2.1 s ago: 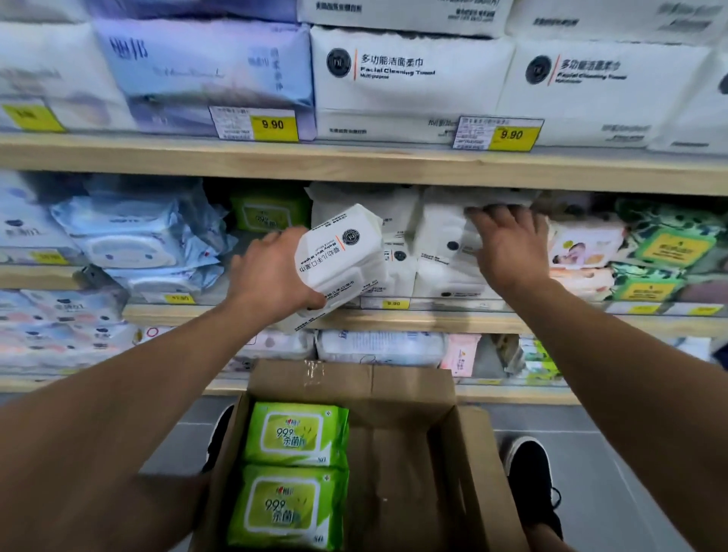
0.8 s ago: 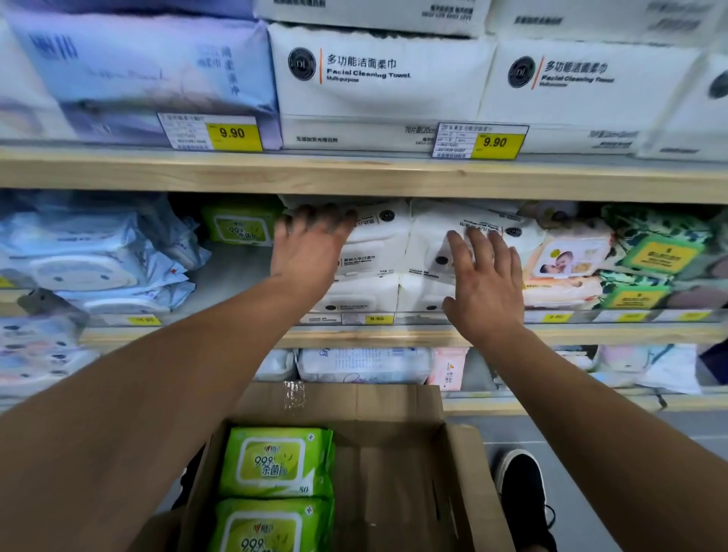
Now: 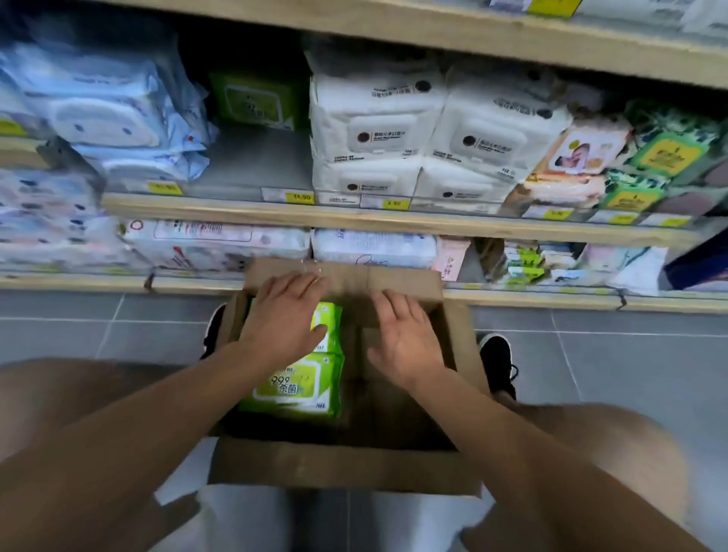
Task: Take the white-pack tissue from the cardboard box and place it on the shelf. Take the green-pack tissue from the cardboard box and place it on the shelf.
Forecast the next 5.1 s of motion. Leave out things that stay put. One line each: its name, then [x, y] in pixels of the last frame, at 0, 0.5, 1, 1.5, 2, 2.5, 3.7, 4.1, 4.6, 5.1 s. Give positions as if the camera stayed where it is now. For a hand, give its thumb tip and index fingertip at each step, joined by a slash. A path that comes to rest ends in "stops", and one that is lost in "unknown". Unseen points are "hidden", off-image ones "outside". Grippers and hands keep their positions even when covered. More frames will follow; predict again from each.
green wipes pack: [293, 384] [293, 384] [292, 388] [293, 397] [366, 395] [371, 393] [260, 187] [236, 119] [259, 137] [249, 127]
green wipes pack: [307, 328] [307, 328] [307, 328] [307, 328] [295, 325] [290, 353] [105, 230] [126, 199] [152, 186] [156, 186]
left hand: [326, 325]/[327, 274] [287, 382]/[288, 337] [281, 407]/[277, 360] [279, 404]/[279, 385] [299, 344]/[297, 299] [295, 375]/[303, 321] [126, 259]/[78, 203] [145, 229]/[108, 168] [162, 215]/[140, 165] [168, 215]/[141, 157]
right hand: [369, 346]/[373, 288] [328, 403]/[328, 351] [321, 407]/[323, 354] [290, 429]/[307, 374] [374, 425]/[382, 366] [377, 426]/[392, 373] [253, 225]/[293, 168] [233, 154]/[252, 94] [268, 152]/[250, 110] [243, 159]/[236, 107]

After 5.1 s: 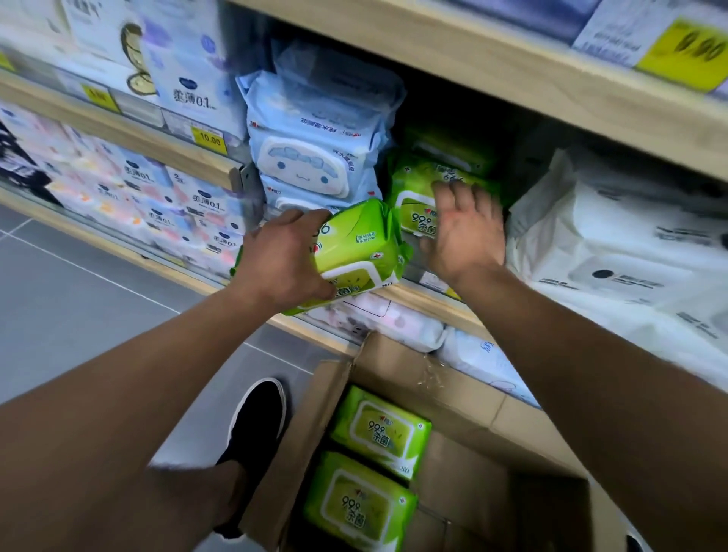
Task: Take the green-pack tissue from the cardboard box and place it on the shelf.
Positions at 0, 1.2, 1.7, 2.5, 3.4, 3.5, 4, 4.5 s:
green wipes pack: [336, 255] [467, 163] [469, 157] [462, 153] stops
green wipes pack: [358, 503] [358, 503] [358, 503] [358, 503] [367, 511] [367, 511] [409, 551] [415, 546]
left hand: [336, 291]/[329, 214] [470, 178]/[490, 117] [482, 185]/[501, 122] [398, 505]/[398, 432] [344, 529]/[367, 458] [345, 530]/[367, 458] [404, 549]/[420, 528] [386, 456]/[394, 418]
right hand: [423, 238]/[440, 183] [548, 282]/[614, 220] [547, 287]/[613, 218] [432, 547]/[457, 474] outside/[415, 507] outside/[418, 508] outside/[428, 507] outside/[426, 509]

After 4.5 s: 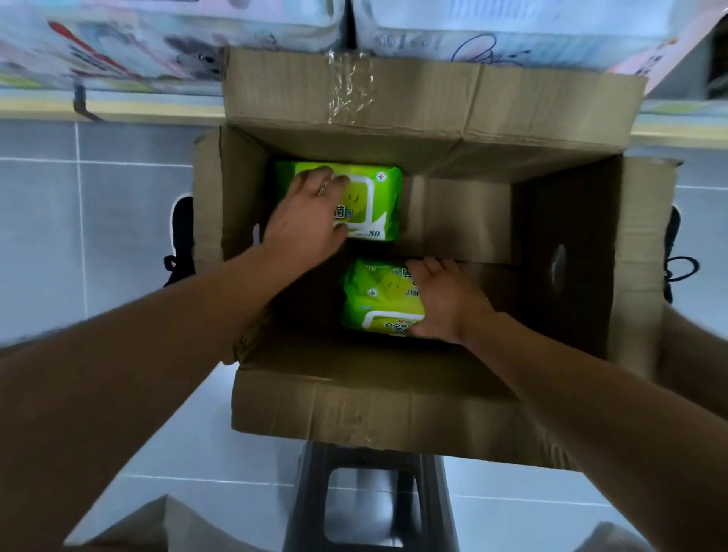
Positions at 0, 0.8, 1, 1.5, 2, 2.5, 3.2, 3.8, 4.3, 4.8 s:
green wipes pack: [400, 298] [418, 295] [430, 288] [432, 231] outside outside outside outside stops
green wipes pack: [339, 200] [334, 240] [340, 222] [145, 144] outside outside outside hidden hidden hidden
left hand: [341, 228]/[340, 181] [357, 273]/[352, 194] [361, 264]/[340, 167] [213, 244]/outside unknown
right hand: [408, 332]/[408, 262] [437, 332]/[429, 262] [437, 338]/[447, 260] [420, 341]/[468, 219] [230, 63]/outside unknown

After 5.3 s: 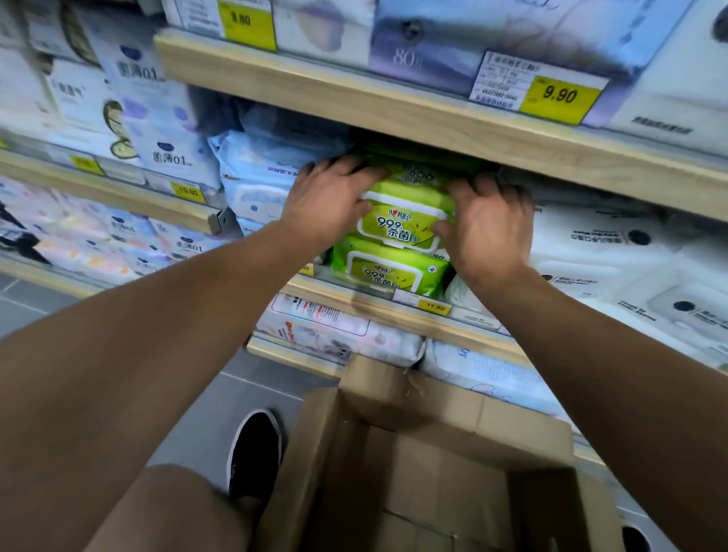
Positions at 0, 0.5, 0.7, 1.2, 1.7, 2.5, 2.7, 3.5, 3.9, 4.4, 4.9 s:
white wipes pack: [586, 256] [586, 256] [586, 256] [586, 256] [586, 256] [586, 256] [564, 249] [561, 250] [554, 247] [562, 246] [565, 253]
white wipes pack: [688, 298] [688, 298] [688, 298] [688, 298] [688, 298] [688, 298] [693, 285] [696, 287] [683, 283] [692, 282] [696, 290]
left hand: [366, 199]/[383, 163] [365, 200]/[379, 165] [364, 200]/[380, 164] [362, 260]/[372, 172] [368, 249]/[374, 170] [602, 297]/[611, 229] [616, 294]/[633, 224] [587, 288]/[618, 224] [575, 287]/[578, 218] [584, 284]/[594, 216] [609, 279]/[634, 225]
right hand: [440, 223]/[454, 190] [438, 220]/[453, 191] [435, 220]/[451, 190] [425, 250]/[428, 188] [432, 250]/[429, 185] [685, 330]/[721, 282] [677, 310]/outside [679, 322]/outside [659, 323]/outside [666, 321]/outside [640, 308]/[683, 256]

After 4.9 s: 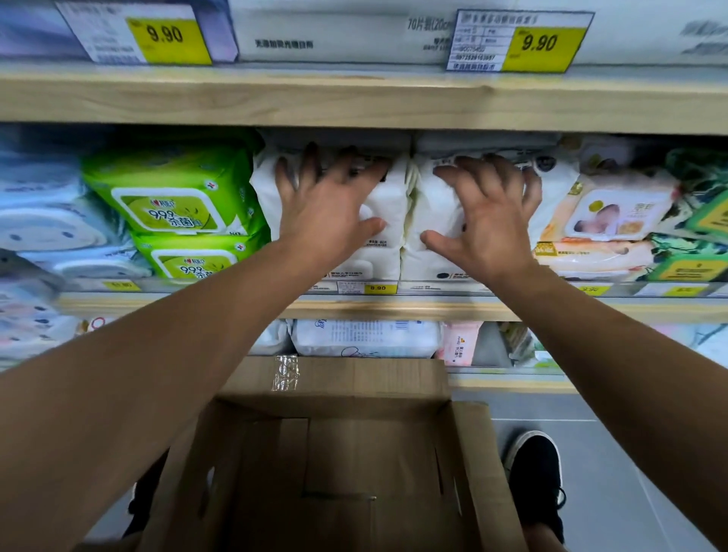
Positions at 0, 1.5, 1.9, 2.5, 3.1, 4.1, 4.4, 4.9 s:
small green and white tissue packet: hidden hidden hidden hidden [568, 361] [562, 355] [553, 348] [552, 346]
small blue panda tissue packet: hidden hidden hidden hidden [624, 361] [611, 357] [601, 350] [607, 352]
left hand: [382, 214]/[384, 154] [361, 220]/[348, 155] [339, 239]/[340, 167] [442, 358]/[445, 287] [549, 387]/[550, 349] [551, 353]/[549, 324] [545, 343]/[558, 328] [549, 345]/[543, 317]
right hand: [424, 233]/[443, 172] [439, 233]/[468, 156] [444, 254]/[470, 167] [520, 390]/[548, 317] [584, 396]/[598, 361] [598, 369]/[625, 348] [577, 374]/[603, 342] [586, 371]/[604, 342]

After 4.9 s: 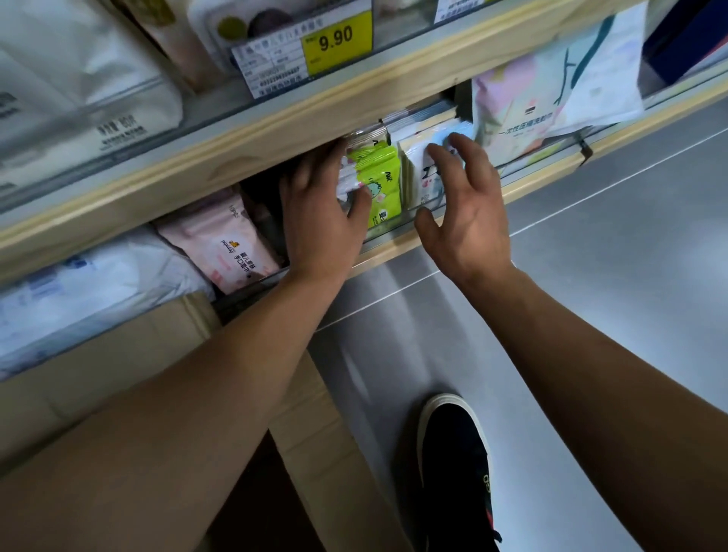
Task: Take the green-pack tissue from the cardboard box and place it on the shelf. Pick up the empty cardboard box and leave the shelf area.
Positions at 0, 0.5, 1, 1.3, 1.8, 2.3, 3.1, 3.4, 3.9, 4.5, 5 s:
open cardboard box: [159, 467] [159, 467] [159, 467] [159, 467] [159, 467] [159, 467] [159, 467] [188, 484] [209, 487] outside outside
small green and white tissue packet: [370, 188] [364, 190] [374, 192] [370, 183] [372, 173] [370, 186] [370, 186] [370, 186] [370, 186] [370, 186] hidden
small blue panda tissue packet: [438, 162] [444, 145] [437, 162] [438, 160] [438, 156] [436, 157] [436, 157] [436, 157] [436, 157] [436, 157] hidden
left hand: [362, 188]/[341, 144] [357, 192]/[340, 146] [363, 195]/[334, 140] [392, 266]/[381, 190] [398, 245]/[384, 180] [376, 296]/[359, 216] outside outside outside unknown
right hand: [424, 206]/[436, 145] [383, 184]/[386, 142] [423, 201]/[444, 141] [420, 237]/[441, 157] [423, 232]/[435, 153] [435, 282]/[424, 210] outside outside/[227, 517] outside/[300, 458] outside unknown

